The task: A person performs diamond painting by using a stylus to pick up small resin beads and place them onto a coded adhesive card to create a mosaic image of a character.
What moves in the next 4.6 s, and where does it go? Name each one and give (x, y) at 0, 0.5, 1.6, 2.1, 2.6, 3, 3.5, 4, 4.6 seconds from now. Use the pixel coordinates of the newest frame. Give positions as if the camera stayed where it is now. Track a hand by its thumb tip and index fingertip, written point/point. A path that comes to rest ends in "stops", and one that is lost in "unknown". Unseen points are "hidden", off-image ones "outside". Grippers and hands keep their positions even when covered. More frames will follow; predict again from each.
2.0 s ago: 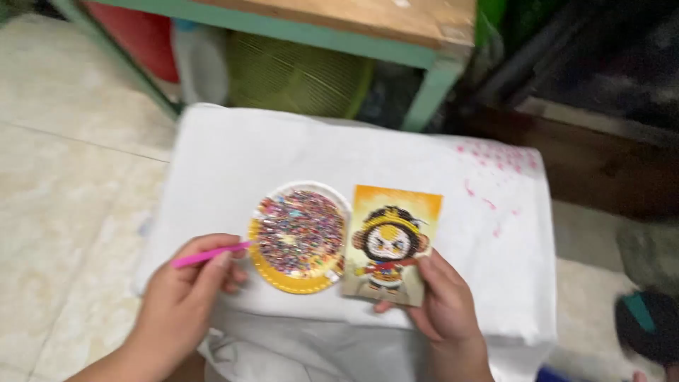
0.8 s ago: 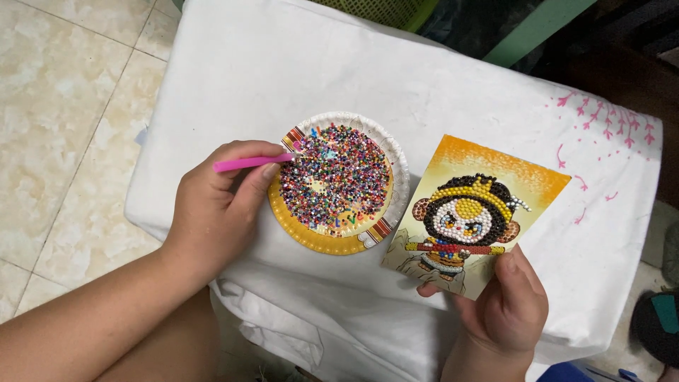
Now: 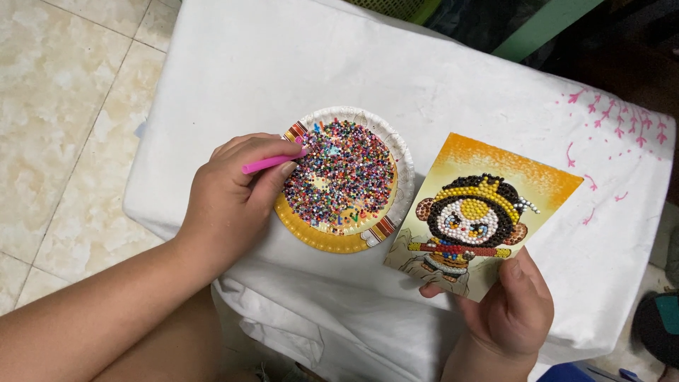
pink stylus pen: (275, 161) (273, 161) (418, 278) (443, 275) (442, 271) (308, 152) (267, 128) (273, 130) (271, 138)
monkey diamond painting card: (474, 219) (473, 220) (433, 221) (424, 219) (425, 218) (456, 213) (455, 220) (459, 218) (462, 221)
left hand: (288, 162)/(303, 152) (286, 162)/(301, 152) (414, 263)/(455, 263) (440, 262)/(478, 261) (442, 259)/(481, 253) (344, 150)/(354, 139) (287, 135)/(294, 136) (295, 138)/(309, 133) (293, 150)/(294, 137)
right hand: (509, 264)/(471, 226) (508, 267)/(470, 225) (465, 258)/(432, 227) (458, 255)/(426, 236) (459, 257)/(425, 232) (478, 256)/(452, 218) (481, 263)/(462, 228) (482, 264)/(466, 221) (483, 266)/(459, 226)

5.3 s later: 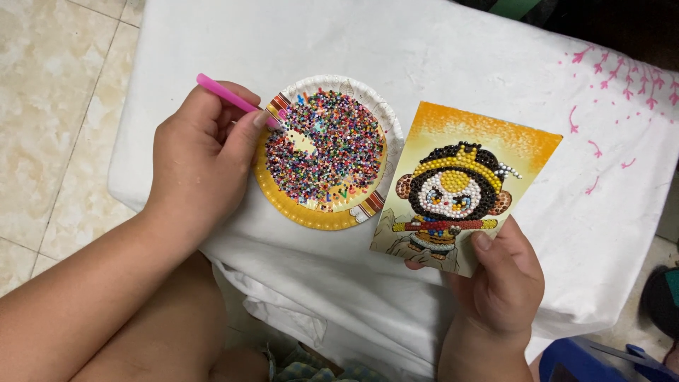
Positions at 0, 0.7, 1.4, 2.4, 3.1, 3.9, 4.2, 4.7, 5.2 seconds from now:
pink stylus pen: (241, 103) (292, 147) (259, 126) (260, 106) (273, 120) (269, 124) (237, 102) (255, 120) (268, 119)
left hand: (258, 117)/(256, 108) (305, 161)/(309, 168) (284, 144)/(283, 130) (282, 118)/(283, 110) (294, 134)/(295, 123) (283, 142)/(287, 133) (262, 117)/(265, 113) (272, 139)/(276, 131) (287, 138)/(293, 125)

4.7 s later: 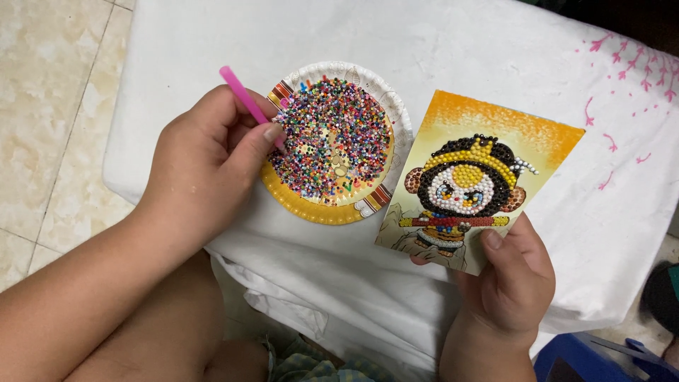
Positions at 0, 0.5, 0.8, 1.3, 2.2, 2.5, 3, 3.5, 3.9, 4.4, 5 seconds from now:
pink stylus pen: (255, 110) (268, 109) (281, 121) (256, 103) (259, 102) (270, 110) (299, 138) (255, 99) (256, 112) (277, 132) (294, 144)
monkey diamond painting card: (468, 186) (468, 187) (468, 187) (470, 187) (470, 185) (470, 186) (470, 186) (472, 187) (470, 188) (470, 188) (452, 189)
left hand: (272, 131)/(276, 122) (288, 130)/(294, 116) (299, 140)/(303, 126) (276, 120)/(284, 109) (279, 117)/(283, 110) (288, 126)/(293, 120) (314, 151)/(316, 157) (276, 113)/(282, 107) (277, 135)/(280, 120) (298, 151)/(298, 143) (338, 169)/(337, 153)
right hand: (490, 238)/(472, 196) (490, 240)/(471, 199) (491, 238)/(479, 191) (490, 239)/(472, 197) (491, 238)/(472, 194) (491, 236)/(479, 188) (493, 237)/(483, 187) (492, 236)/(482, 188) (494, 239)/(484, 189) (493, 241)/(478, 194) (471, 234)/(463, 194)

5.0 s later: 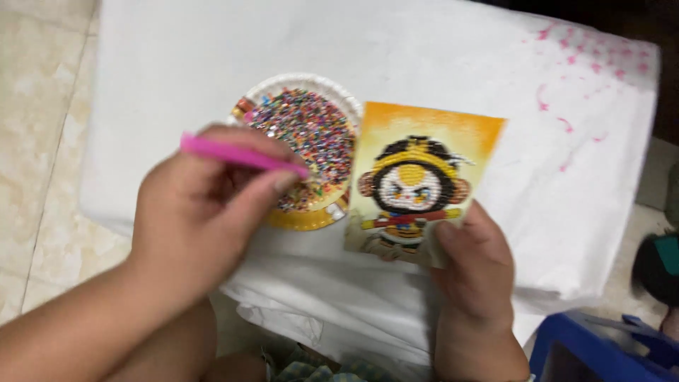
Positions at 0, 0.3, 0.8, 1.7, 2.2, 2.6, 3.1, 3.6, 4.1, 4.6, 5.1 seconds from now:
pink stylus pen: (247, 158) (387, 224) (408, 223) (409, 215) (232, 102) (284, 158) (232, 129) (240, 145) (241, 149) (245, 147) (213, 140)
monkey diamond painting card: (419, 185) (396, 189) (398, 187) (396, 188) (400, 188) (417, 185) (431, 177) stops
left hand: (295, 177)/(291, 162) (408, 227)/(427, 212) (429, 218)/(450, 205) (430, 217)/(444, 198) (272, 113)/(277, 114) (295, 154)/(314, 171) (253, 141)/(260, 144) (265, 160)/(264, 159) (266, 166)/(268, 164) (269, 162)/(273, 171) (238, 154)/(239, 151)
right hand: (440, 227)/(431, 188) (427, 222)/(406, 196) (425, 225)/(400, 210) (421, 224)/(396, 214) (431, 223)/(401, 191) (447, 222)/(420, 187) (454, 219)/(428, 181) stops

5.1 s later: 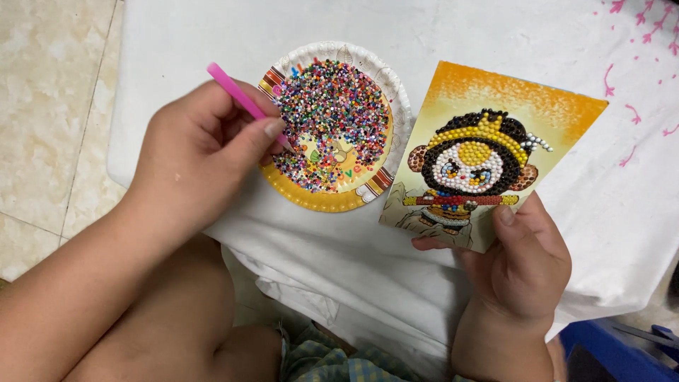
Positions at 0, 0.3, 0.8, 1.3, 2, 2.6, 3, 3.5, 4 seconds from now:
pink stylus pen: (251, 108) (278, 134) (277, 134) (277, 139) (280, 145) (439, 203) (446, 195) (445, 191) (325, 148)
monkey diamond painting card: (481, 161) (484, 161) (481, 160) (480, 160) (479, 161) (432, 175) (435, 176) (439, 177) (443, 174)
left hand: (276, 125)/(277, 122) (301, 154)/(299, 151) (301, 155)/(300, 149) (299, 157)/(299, 155) (300, 159)/(300, 156) (465, 205)/(488, 194) (470, 195)/(488, 186) (468, 190)/(484, 185) (342, 158)/(348, 172)
right hand: (500, 213)/(471, 169) (503, 214)/(476, 169) (501, 214)/(474, 169) (502, 212)/(470, 169) (502, 214)/(470, 170) (475, 215)/(432, 200) (470, 217)/(432, 203) (473, 219)/(430, 203) (480, 218)/(442, 185)

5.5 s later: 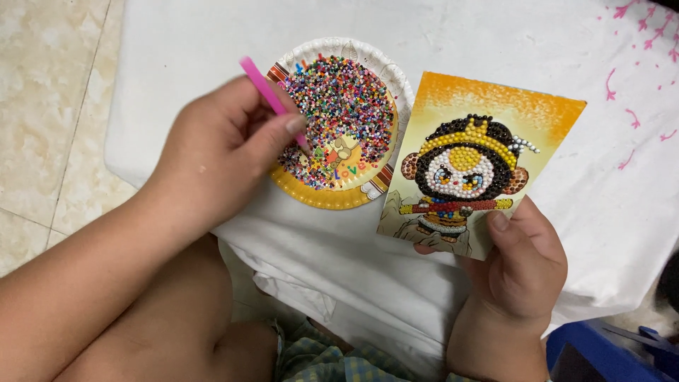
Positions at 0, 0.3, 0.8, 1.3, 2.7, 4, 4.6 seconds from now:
pink stylus pen: (277, 106) (281, 116) (290, 129) (277, 93) (284, 105) (246, 97) (250, 90)
left hand: (299, 120)/(300, 124) (307, 137)/(304, 130) (308, 153)/(306, 150) (301, 106)/(301, 107) (301, 118)/(307, 126) (271, 117)/(270, 108) (279, 107)/(275, 96)

